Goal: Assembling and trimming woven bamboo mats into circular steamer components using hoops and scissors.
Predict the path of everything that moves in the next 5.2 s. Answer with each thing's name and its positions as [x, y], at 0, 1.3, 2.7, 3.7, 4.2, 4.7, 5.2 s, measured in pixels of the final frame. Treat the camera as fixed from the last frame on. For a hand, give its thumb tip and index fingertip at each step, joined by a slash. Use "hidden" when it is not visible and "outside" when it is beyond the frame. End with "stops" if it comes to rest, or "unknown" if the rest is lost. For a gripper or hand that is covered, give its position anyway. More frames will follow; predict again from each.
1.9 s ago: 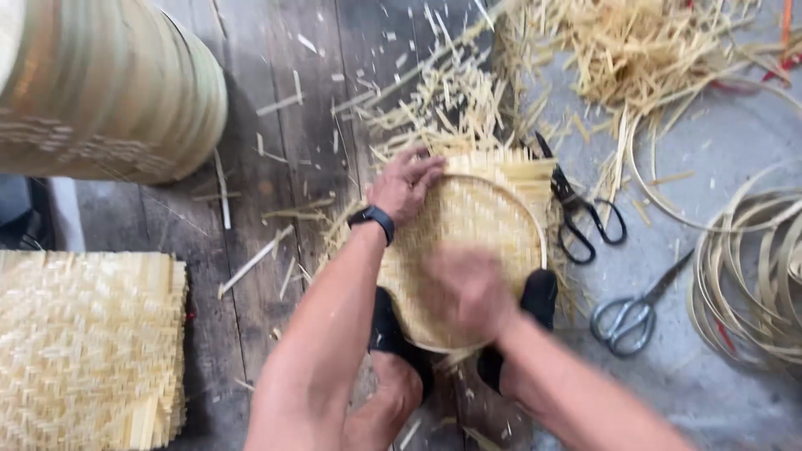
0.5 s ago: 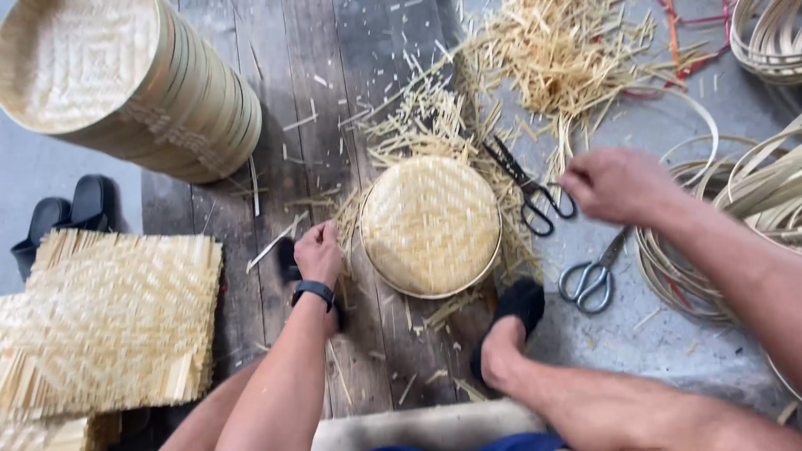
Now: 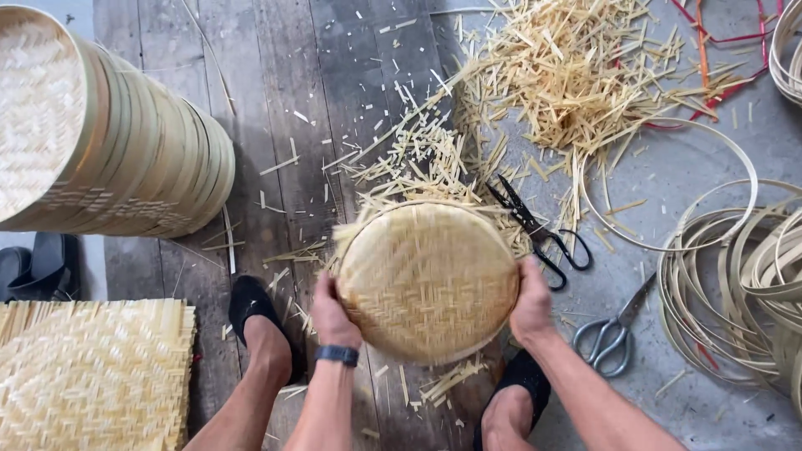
round woven bamboo tray with rim: [427, 282] [443, 302] [447, 309] [438, 304] [433, 300] [431, 305] [435, 310]
black scissors: [541, 236] [551, 299] [525, 275] [505, 263] [506, 260] [489, 256] [482, 257]
left hand: [320, 275]/[341, 274] [435, 241]/[419, 213] [493, 307]/[434, 259] [466, 341]/[460, 272] [454, 345]/[469, 289] [475, 328]/[433, 284] [466, 348]/[443, 288]
right hand: [530, 260]/[506, 269] [546, 339]/[559, 332] [556, 283]/[566, 281] [535, 269]/[545, 267] [530, 266]/[537, 261] [526, 273]/[534, 266] [516, 272]/[528, 264]

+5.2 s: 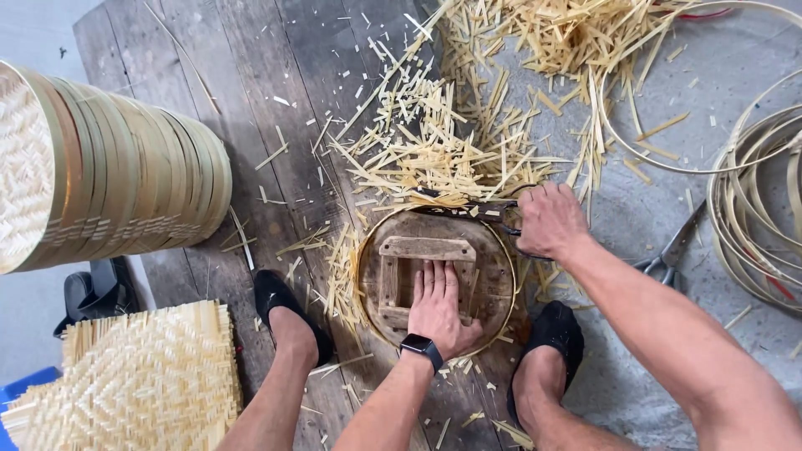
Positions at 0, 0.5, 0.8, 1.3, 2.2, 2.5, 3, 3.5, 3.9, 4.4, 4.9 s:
round woven bamboo tray with rim: [435, 283] [434, 285] [423, 278] [420, 271] [428, 283] [425, 272] [425, 270] [429, 277] [433, 286] [437, 280] [440, 281]
round wooden mold: [435, 283] [434, 285] [423, 278] [420, 272] [428, 283] [425, 273] [424, 271] [429, 277] [433, 287] [433, 280] [433, 280]
black scissors: [489, 213] [491, 213] [519, 217] [514, 214] [490, 220] [516, 217] [524, 214] [522, 217] [492, 218] [581, 181] [593, 192]
left hand: [472, 320]/[439, 260] [452, 340]/[450, 273] [454, 314]/[426, 255] [470, 292]/[421, 236] [466, 318]/[446, 250] [456, 327]/[457, 258] [435, 329]/[462, 283] [428, 344]/[461, 311] [434, 338]/[472, 315] [433, 211]/[433, 210] [459, 208]/[446, 208]
right hand: [528, 226]/[542, 214] [525, 227]/[538, 209] [553, 220]/[569, 222] [544, 219]/[561, 225] [518, 233]/[525, 211] [546, 223]/[553, 216] [555, 220]/[568, 215] [555, 219]/[570, 221] [525, 222]/[536, 216] [578, 226]/[613, 202] [508, 266]/[514, 260]

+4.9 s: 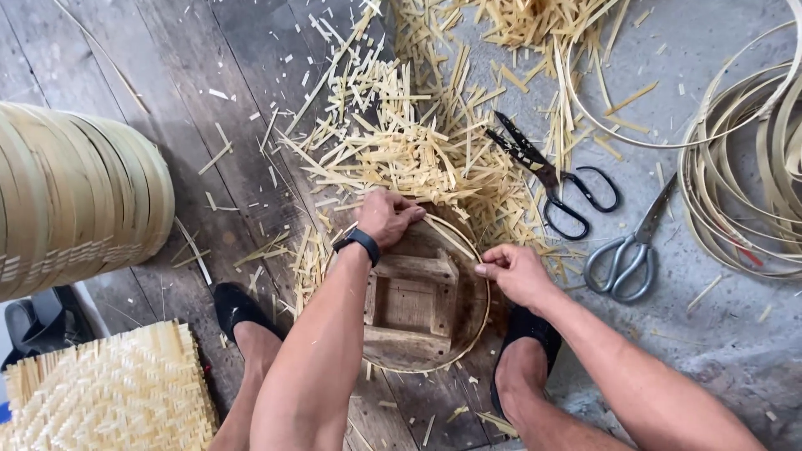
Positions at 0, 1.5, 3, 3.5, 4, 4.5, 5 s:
round woven bamboo tray with rim: [409, 291] [399, 272] [259, 221] [387, 276] [391, 200] outside outside
round wooden mold: [409, 296] [409, 296] hidden hidden [436, 300] [440, 236] [443, 233]
left hand: [423, 212]/[410, 212] [372, 350]/[370, 347] [159, 279]/[168, 268] [318, 254]/[290, 242] [374, 323]/[385, 287] outside outside
right hand: [478, 268]/[484, 261] [473, 298]/[477, 289] unknown

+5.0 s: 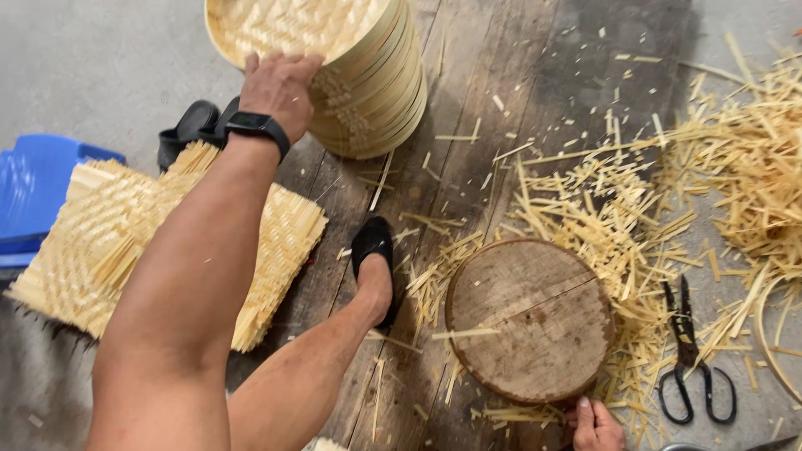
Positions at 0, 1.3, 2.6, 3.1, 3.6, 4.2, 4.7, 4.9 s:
round woven bamboo tray with rim: [298, 19] [291, 46] stops
round wooden mold: [529, 321] [549, 316] hidden [520, 290] hidden hidden hidden hidden
square woven bamboo mat: [232, 251] [224, 240] [537, 317] [593, 315] [543, 311] [513, 311] [556, 328] [556, 328]
bamboo hoop: [783, 332] [783, 332] [783, 332] [783, 332] [783, 332] outside outside [787, 303]
left hand: [287, 95]/[314, 60] [281, 294]/[276, 291] [460, 295]/[447, 292] [532, 352]/[536, 347] [470, 295]/[451, 278] [463, 289]/[432, 257] [594, 317]/[557, 270] [532, 281]/[559, 271]
right hand: [585, 398]/[577, 406] [582, 407]/[582, 410] [613, 355]/[620, 350] [543, 356]/[558, 317] [553, 357]/[566, 317] outside outside outside

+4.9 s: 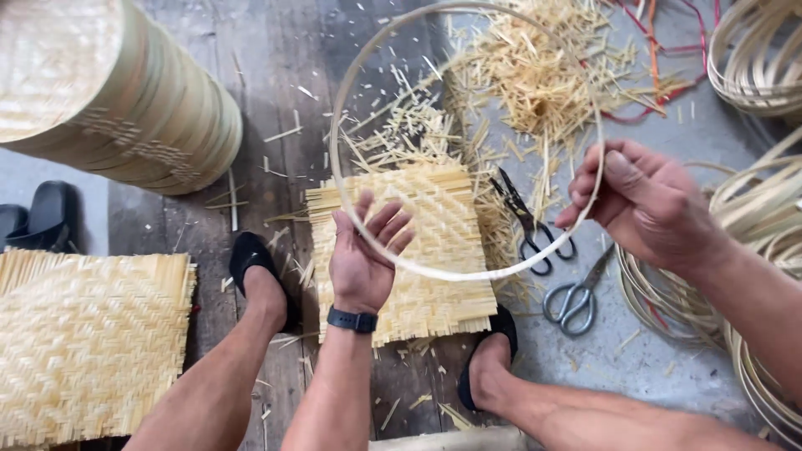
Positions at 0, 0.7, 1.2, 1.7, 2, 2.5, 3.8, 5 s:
bamboo hoop: [467, 140] [373, 216] [390, 226] [395, 291] [411, 317] [402, 202] [401, 250] [400, 262]
left hand: [341, 214]/[366, 201] [284, 210]/[295, 216] [334, 234]/[353, 221] [370, 204]/[391, 270] [345, 207]/[374, 269] [303, 217]/[328, 216] [335, 266]/[332, 261] [337, 260]/[331, 257]
right hand: [623, 167]/[597, 173] [479, 188]/[464, 164] [447, 192]/[484, 131] [391, 272]/[415, 249] [380, 268]/[415, 250] [536, 170]/[505, 176] [467, 239]/[473, 231] [451, 251]/[459, 236]

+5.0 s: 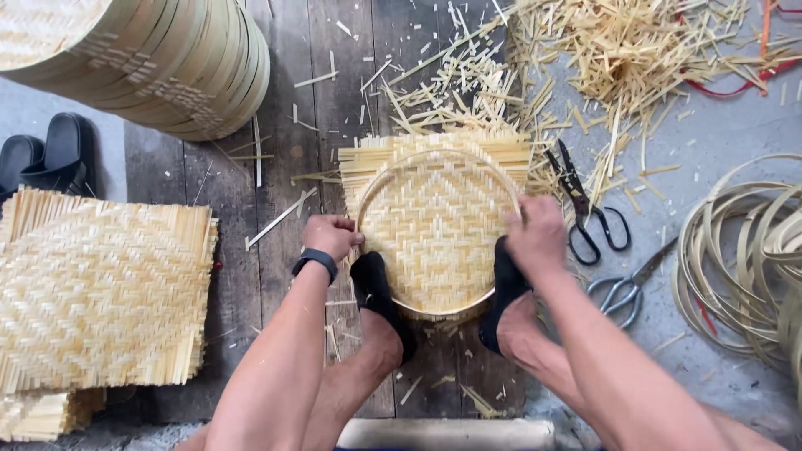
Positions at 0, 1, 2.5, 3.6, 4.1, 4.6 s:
round wooden mold: hidden hidden hidden [447, 231] [434, 219] [441, 240]
black scissors: [583, 208] [583, 208] [583, 208] [563, 206] [552, 222] [520, 221]
square woven bamboo mat: [436, 225] [445, 195] [425, 219] [440, 240] [427, 228] [434, 247]
bamboo hoop: [439, 232] [444, 204] [425, 222] [440, 236] [425, 226] [431, 247]
left hand: [364, 218]/[356, 214] [435, 125]/[424, 145] [330, 191]/[327, 207] [441, 200]/[382, 186] [476, 228]/[448, 184] [476, 267]/[465, 211]
right hand: [497, 223]/[508, 205] [454, 135]/[451, 139] [600, 202]/[597, 205] [554, 238]/[571, 223] [549, 251]/[558, 243] [530, 235]/[545, 229]

